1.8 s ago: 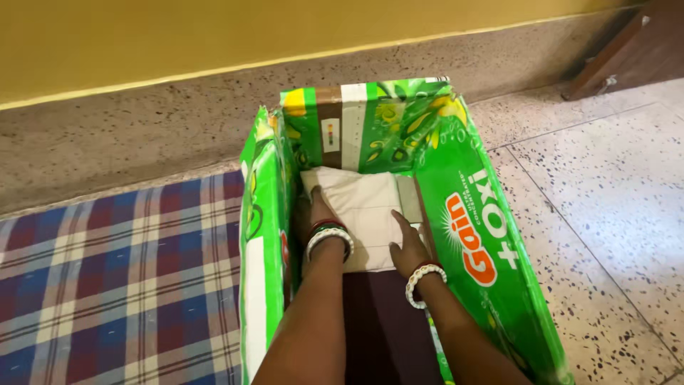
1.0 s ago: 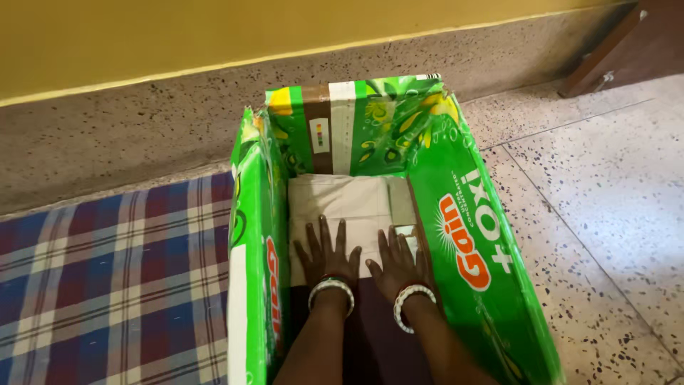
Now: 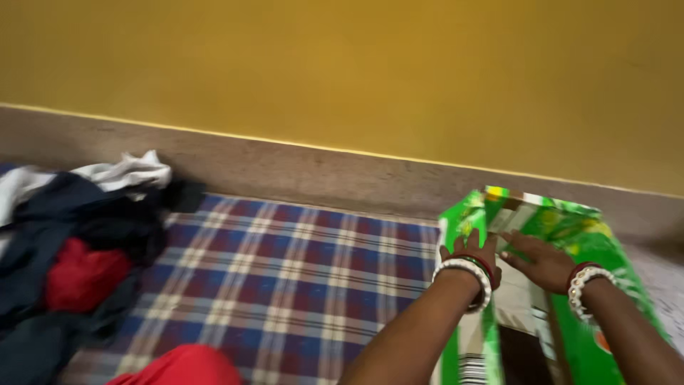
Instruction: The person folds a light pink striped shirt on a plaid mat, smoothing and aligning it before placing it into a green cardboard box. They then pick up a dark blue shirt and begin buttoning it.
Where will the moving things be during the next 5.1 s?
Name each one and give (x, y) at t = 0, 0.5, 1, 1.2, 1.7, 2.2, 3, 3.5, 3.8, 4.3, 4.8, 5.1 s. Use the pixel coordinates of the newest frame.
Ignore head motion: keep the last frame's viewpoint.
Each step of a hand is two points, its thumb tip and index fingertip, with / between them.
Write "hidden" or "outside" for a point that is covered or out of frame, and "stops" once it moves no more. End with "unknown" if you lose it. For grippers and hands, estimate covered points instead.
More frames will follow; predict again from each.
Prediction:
dark blue button-up shirt: (37, 235) (37, 235) (37, 235) (37, 235) (53, 244) (57, 227) (339, 138) (415, 170) (420, 212) (389, 156) (371, 211) (333, 206)
left hand: (500, 273)/(493, 234) (310, 236)/(302, 201) (160, 244)/(144, 215) (118, 250)/(97, 223) (78, 263)/(78, 253) (125, 144)/(132, 136) (256, 197)/(255, 198) (325, 208)/(341, 220) (335, 180)/(347, 171) (335, 184)/(356, 200) (315, 102)/(329, 93) (374, 112)/(392, 110)
right hand: (506, 259)/(503, 233) (343, 238)/(346, 210) (165, 245)/(171, 221) (121, 254)/(124, 232) (98, 256)/(100, 231) (111, 191)/(127, 178) (386, 22)/(363, 37) (468, 36)/(439, 44) (459, 94)/(439, 97) (462, 114)/(443, 115) (432, 151)/(432, 152) (368, 144)/(380, 112)

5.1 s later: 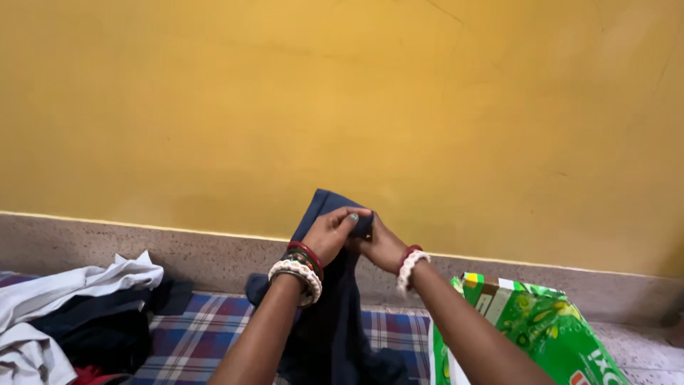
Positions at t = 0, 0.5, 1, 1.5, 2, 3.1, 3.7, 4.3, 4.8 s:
dark blue button-up shirt: (329, 294) (361, 318) (365, 309) (366, 339) (369, 326) (347, 312) (338, 384) (332, 376) outside
left hand: (355, 217)/(367, 214) (335, 309)/(329, 266) (313, 279)/(302, 271) (350, 248)/(353, 236) (313, 268)/(313, 275) (356, 288)/(341, 268) (337, 364)/(342, 351) (330, 384)/(335, 365) (331, 365)/(337, 356)
right hand: (351, 240)/(356, 215) (390, 228)/(376, 214) (424, 225)/(416, 213) (366, 263)/(360, 246) (405, 262)/(398, 252) (374, 248)/(362, 245) (347, 359)/(342, 341) (351, 373)/(346, 370) (342, 368)/(343, 368)

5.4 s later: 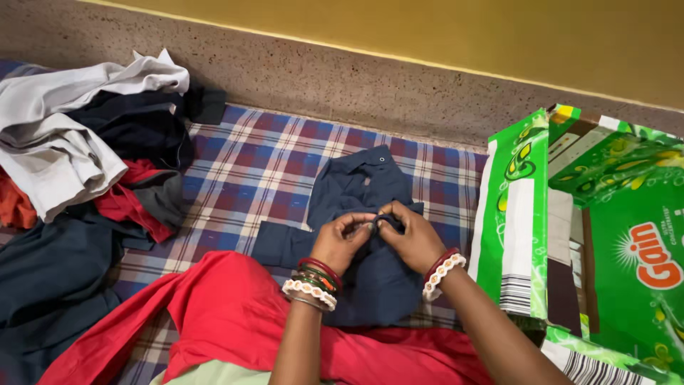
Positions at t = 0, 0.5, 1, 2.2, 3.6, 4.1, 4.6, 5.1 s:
dark blue button-up shirt: (366, 241) (365, 244) (359, 238) (357, 232) (370, 216) (385, 188) (402, 180) (402, 212)
left hand: (371, 229)/(374, 221) (347, 222)/(347, 218) (324, 204)/(325, 205) (312, 190)/(307, 176) (383, 215)/(385, 206) (413, 90)/(415, 78) (439, 22)/(424, 12) (419, 101)/(423, 98)
right hand: (379, 226)/(381, 221) (368, 232)/(364, 224) (363, 250)/(363, 240) (349, 291)/(337, 256) (405, 219)/(401, 210) (450, 101)/(435, 79) (488, 54)/(474, 18) (504, 106)/(478, 90)

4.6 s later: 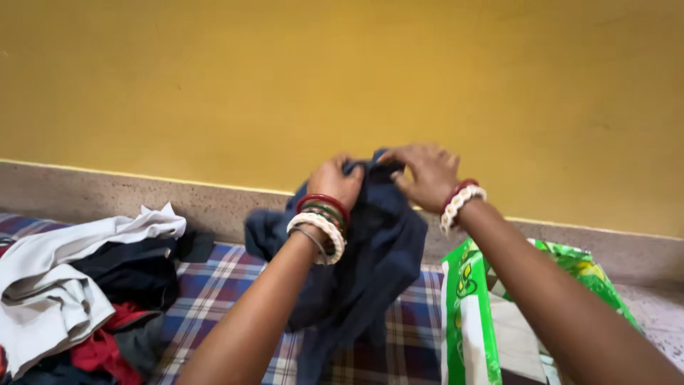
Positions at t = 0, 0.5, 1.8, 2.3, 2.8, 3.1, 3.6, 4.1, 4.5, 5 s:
dark blue button-up shirt: (358, 257) (366, 282) (367, 296) (362, 299) (363, 282) (343, 284) (345, 294) (359, 300) (366, 308) (373, 328)
left hand: (364, 167)/(357, 161) (365, 206)/(370, 204) (365, 233)/(366, 225) (332, 227)/(332, 229) (332, 200)/(327, 196) (319, 193)/(316, 188) (306, 226)/(310, 210) (350, 237)/(358, 233) (354, 232)/(355, 227) (362, 260)/(364, 256)
right hand: (394, 179)/(384, 162) (419, 205)/(403, 197) (373, 228)/(372, 224) (382, 235)/(379, 224) (381, 242)/(372, 213) (384, 236)/(366, 211) (365, 237)/(365, 231) (366, 235)/(365, 236) (366, 232)/(363, 231) (373, 258)/(370, 252)

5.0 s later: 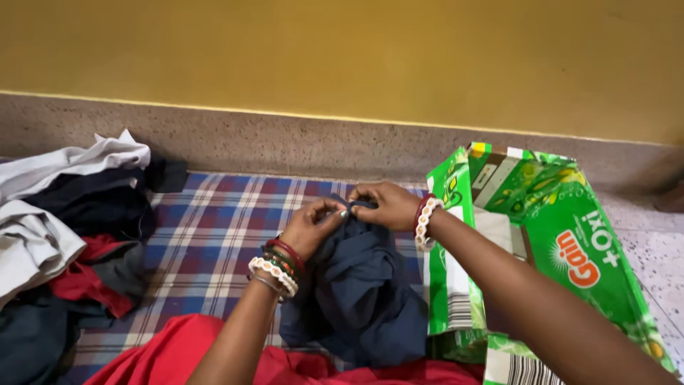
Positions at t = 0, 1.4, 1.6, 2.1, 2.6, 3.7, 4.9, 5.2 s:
dark blue button-up shirt: (355, 287) (335, 296) (334, 290) (342, 274) (337, 267) (318, 220) (324, 260) (323, 263)
left hand: (343, 215)/(345, 211) (291, 251)/(292, 250) (274, 241)/(274, 239) (331, 243)/(322, 218) (335, 230)/(326, 192) (248, 125)/(244, 128) (317, 205)/(319, 203) (317, 211)/(321, 208)
right hand: (356, 213)/(352, 206) (326, 274)/(324, 268) (337, 262)/(332, 253) (340, 215)/(335, 212) (348, 188)/(341, 190) (415, 158)/(400, 157) (338, 215)/(337, 210) (337, 212)/(336, 206)

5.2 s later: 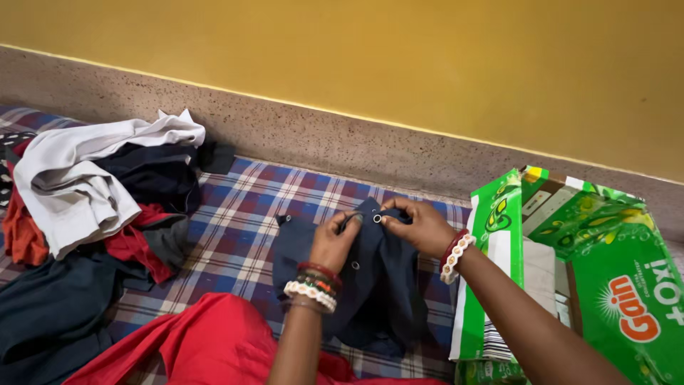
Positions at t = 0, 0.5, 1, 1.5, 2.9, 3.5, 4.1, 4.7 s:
dark blue button-up shirt: (361, 273) (359, 272) (355, 269) (355, 272) (352, 272) (343, 270) (352, 267) (350, 268)
left hand: (361, 219)/(364, 216) (358, 245)/(356, 238) (352, 243)/(350, 240) (350, 243)/(348, 241) (326, 241)/(332, 240) (311, 250)/(316, 224) (362, 261)/(360, 254) (357, 256)/(357, 246)
right hand: (382, 223)/(380, 217) (365, 242)/(366, 234) (361, 247)/(365, 240) (355, 254)/(361, 248) (378, 248)/(367, 244) (365, 267)/(363, 259) (374, 255)/(369, 254) (370, 254)/(370, 251)

